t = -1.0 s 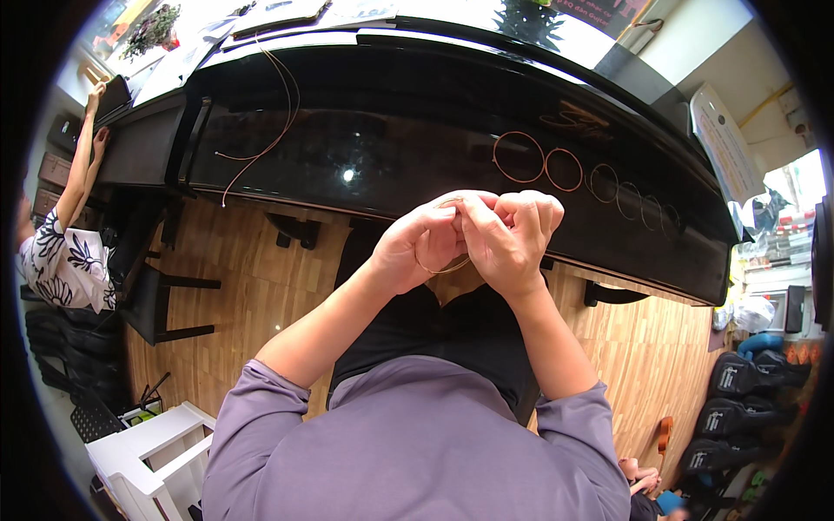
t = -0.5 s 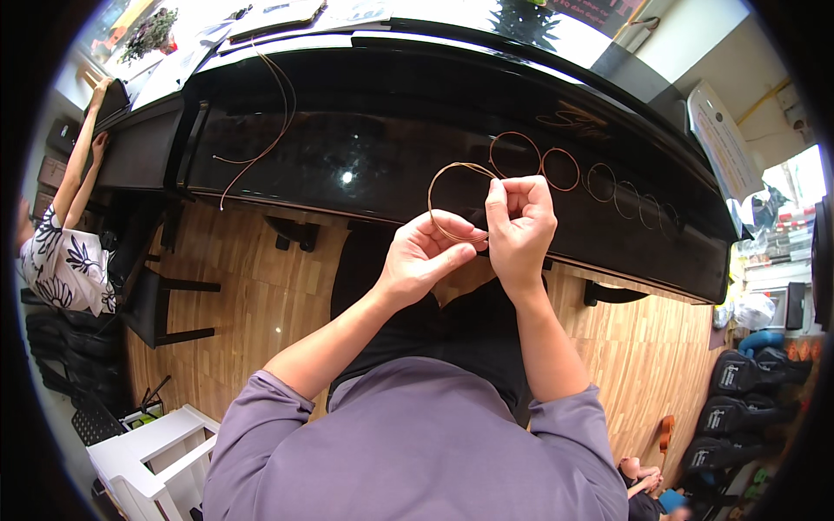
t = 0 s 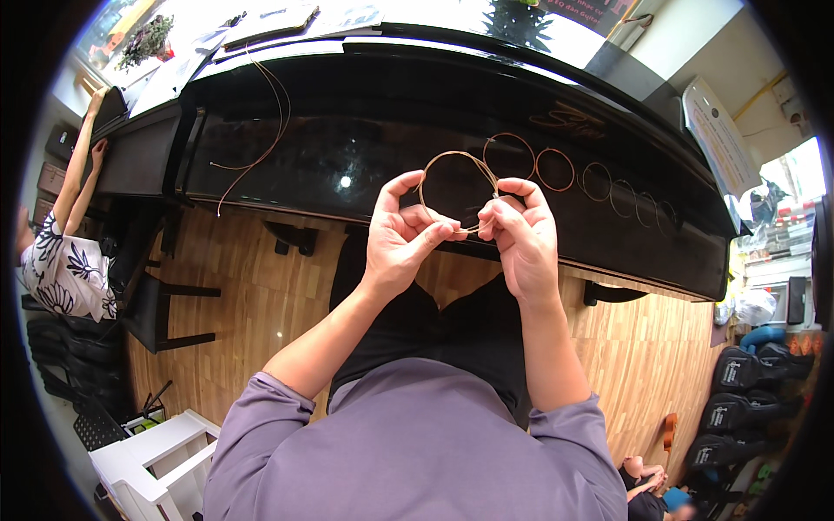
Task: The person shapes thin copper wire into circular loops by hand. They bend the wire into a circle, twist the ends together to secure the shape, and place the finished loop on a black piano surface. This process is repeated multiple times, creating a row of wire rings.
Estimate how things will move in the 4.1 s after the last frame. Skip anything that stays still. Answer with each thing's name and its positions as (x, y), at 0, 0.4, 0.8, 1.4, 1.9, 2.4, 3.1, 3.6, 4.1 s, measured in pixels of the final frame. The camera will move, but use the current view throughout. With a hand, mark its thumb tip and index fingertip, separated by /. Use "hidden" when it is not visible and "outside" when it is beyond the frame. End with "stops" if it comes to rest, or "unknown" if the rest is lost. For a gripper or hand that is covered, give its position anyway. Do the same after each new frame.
coiled brass-colored wire ring: (459, 191) (463, 188) (468, 201) (441, 203) (441, 171) (449, 144) (448, 146) (450, 150) hidden
left hand: (445, 223)/(428, 178) (441, 218)/(421, 169) (444, 236)/(419, 180) (393, 213)/(391, 160) (457, 202)/(459, 145) (449, 185)/(442, 131) (434, 125)/(420, 109) (463, 177)/(468, 138) (467, 163)/(475, 124)
right hand: (497, 202)/(500, 184) (492, 217)/(489, 200) (487, 213)/(491, 203) (470, 210)/(469, 194) (487, 177)/(492, 166) (514, 231)/(515, 228) (495, 235)/(496, 231) (477, 252)/(480, 247) (478, 249)/(477, 246)

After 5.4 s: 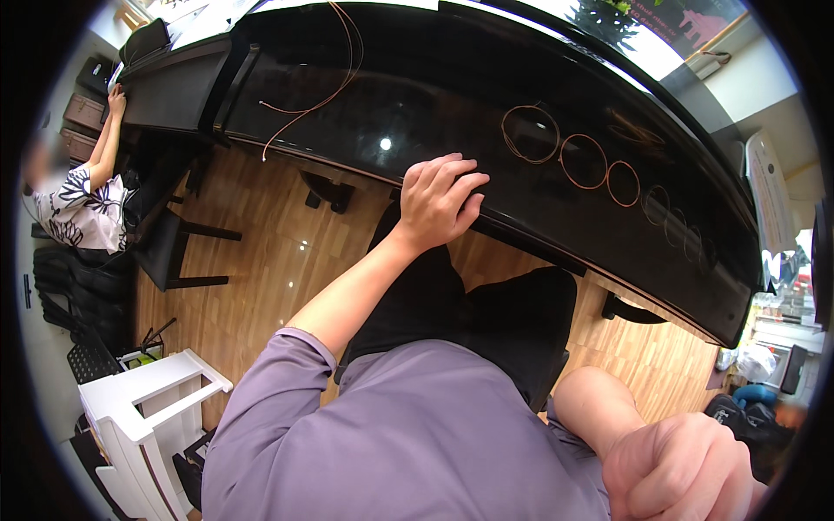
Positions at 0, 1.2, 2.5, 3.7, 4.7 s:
long copper wire strand: (343, 85) (425, 98) (372, 150) (436, 240) (427, 281)
left hand: (478, 194)/(483, 179) (400, 229)/(398, 218) (415, 285)/(429, 290) (466, 399)/(443, 379) (471, 462)/(468, 456)

